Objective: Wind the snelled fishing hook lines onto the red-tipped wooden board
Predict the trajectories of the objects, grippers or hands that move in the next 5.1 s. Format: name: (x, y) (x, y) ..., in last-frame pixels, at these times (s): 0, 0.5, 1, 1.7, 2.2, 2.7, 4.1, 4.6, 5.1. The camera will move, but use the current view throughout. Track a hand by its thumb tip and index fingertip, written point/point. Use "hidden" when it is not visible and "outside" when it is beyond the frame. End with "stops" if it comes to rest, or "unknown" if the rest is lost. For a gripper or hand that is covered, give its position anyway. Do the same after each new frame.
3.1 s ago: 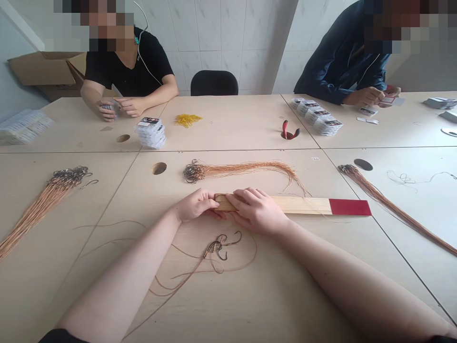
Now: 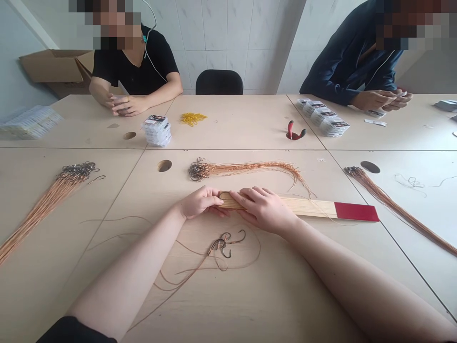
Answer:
red-tipped wooden board: (298, 206) (299, 206) (300, 206) (303, 210) (304, 209) (314, 194) (317, 205) (368, 238) (319, 203)
single snelled fishing hook: (224, 195) (225, 196) (225, 195) (228, 199) (229, 203) (238, 205) (239, 198) (249, 214) (236, 194)
left hand: (225, 203)/(232, 205) (225, 204)/(234, 205) (226, 204)/(234, 205) (229, 210)/(237, 209) (230, 213)/(240, 212) (236, 219)/(244, 215) (236, 204)/(235, 211) (244, 213)/(239, 216) (232, 203)/(235, 213)
right hand: (240, 210)/(232, 194) (242, 210)/(233, 195) (244, 210)/(235, 195) (256, 213)/(240, 201) (257, 214)/(240, 203) (269, 207)/(250, 204) (270, 209)/(250, 195) (276, 218)/(258, 215) (265, 208)/(247, 193)

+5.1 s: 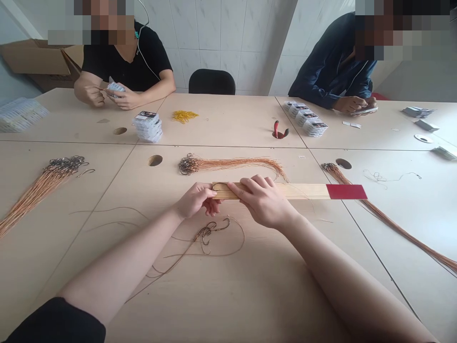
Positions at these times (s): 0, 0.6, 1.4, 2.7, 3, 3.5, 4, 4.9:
red-tipped wooden board: (289, 191) (279, 191) (280, 194) (284, 195) (294, 179) (287, 194) (284, 195) (282, 193)
single snelled fishing hook: (219, 186) (220, 190) (219, 191) (222, 185) (264, 158) (226, 180) (222, 187) (222, 189)
left hand: (216, 194)/(219, 203) (217, 199)/(218, 207) (217, 199)/(217, 208) (212, 198)/(213, 211) (212, 194)/(214, 213) (201, 181)/(205, 173) (215, 187)/(219, 178) (219, 197)/(230, 187)
right hand: (245, 198)/(229, 184) (244, 200)/(230, 188) (243, 202)/(229, 189) (247, 199)/(232, 183) (291, 190)/(275, 160) (251, 195)/(238, 177) (246, 200)/(231, 185) (245, 201)/(231, 187)

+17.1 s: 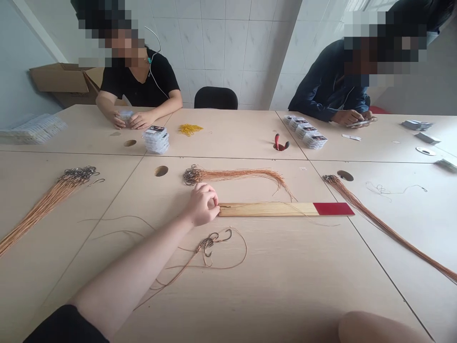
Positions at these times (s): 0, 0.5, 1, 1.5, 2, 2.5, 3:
single snelled fishing hook: (224, 206) (218, 204) (222, 204) (220, 194) (220, 190) (221, 186) (220, 181)
left hand: (217, 207)/(216, 208) (215, 205)/(214, 209) (217, 205)/(214, 209) (218, 194)/(217, 197) (218, 192)/(217, 193) (220, 198)/(223, 189) (216, 193)/(216, 181)

